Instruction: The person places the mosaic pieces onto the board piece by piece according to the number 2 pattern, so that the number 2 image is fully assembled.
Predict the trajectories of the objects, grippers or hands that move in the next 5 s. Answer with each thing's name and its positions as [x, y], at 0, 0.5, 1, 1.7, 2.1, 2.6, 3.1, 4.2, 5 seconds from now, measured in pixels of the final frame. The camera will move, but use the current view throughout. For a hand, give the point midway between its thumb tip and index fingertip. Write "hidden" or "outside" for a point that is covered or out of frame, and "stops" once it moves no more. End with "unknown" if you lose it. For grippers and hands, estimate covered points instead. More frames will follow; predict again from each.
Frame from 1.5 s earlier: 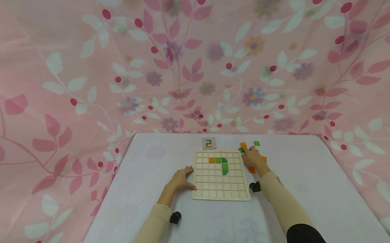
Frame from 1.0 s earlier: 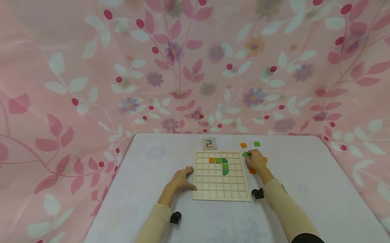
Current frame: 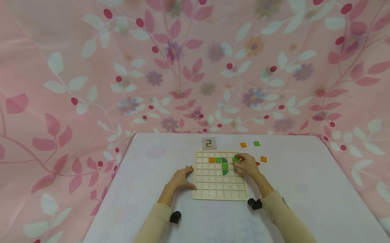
green square tile: [236, 159] [219, 173] stops
red quarter-circle tile: [258, 163] [258, 163] [258, 163] [258, 163] [258, 163] [258, 163] [257, 164] [228, 162] [211, 171]
right hand: [234, 160] [218, 173] [218, 171] [216, 174] [225, 171] [256, 165] [258, 163] [228, 164] [210, 173]

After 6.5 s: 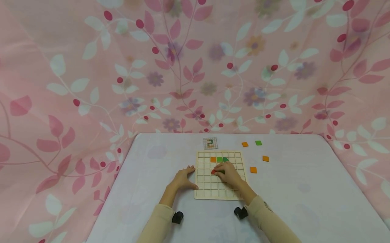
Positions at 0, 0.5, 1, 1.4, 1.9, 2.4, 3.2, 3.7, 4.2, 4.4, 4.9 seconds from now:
right hand: [213, 173] [216, 171] [250, 169] [253, 173] [254, 172] [259, 158] [258, 148] stops

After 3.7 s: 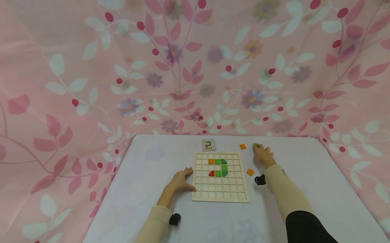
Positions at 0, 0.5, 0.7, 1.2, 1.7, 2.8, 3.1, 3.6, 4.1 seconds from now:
green square tile: [255, 145] [255, 145] [255, 145] [255, 145] [255, 149] [249, 151] [246, 153] [225, 166] [212, 176]
right hand: [254, 149] [254, 148] [254, 149] [254, 148] [255, 151] [249, 153] [247, 156] [226, 168] [211, 178]

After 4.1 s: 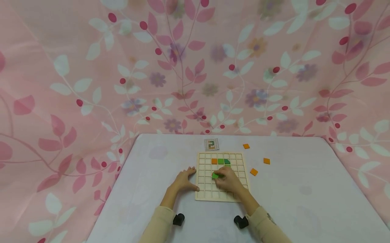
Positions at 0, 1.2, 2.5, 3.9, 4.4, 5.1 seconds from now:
right hand: [214, 178] [212, 181] [213, 182] [212, 181] [242, 170] [254, 172]

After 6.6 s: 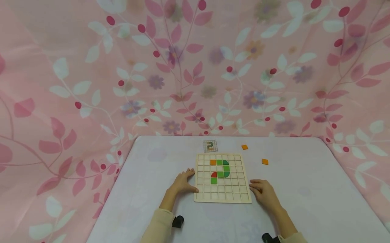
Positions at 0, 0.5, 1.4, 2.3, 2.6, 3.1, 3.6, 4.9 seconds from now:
orange square tile: [261, 193] [261, 193] [243, 177] [211, 182] [211, 182] [211, 184] stops
right hand: [250, 189] [260, 196] [241, 179] [210, 184] [209, 183] [209, 187] [208, 189] [209, 190]

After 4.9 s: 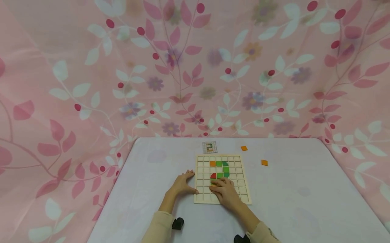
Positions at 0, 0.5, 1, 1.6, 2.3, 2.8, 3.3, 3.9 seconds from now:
orange square tile: [264, 163] [264, 163] [264, 163] [265, 162] [267, 167] [265, 172] [241, 179] [219, 190]
right hand: [209, 191] [210, 191] [212, 190] [259, 161] [265, 168] [264, 173] [240, 180] [218, 191]

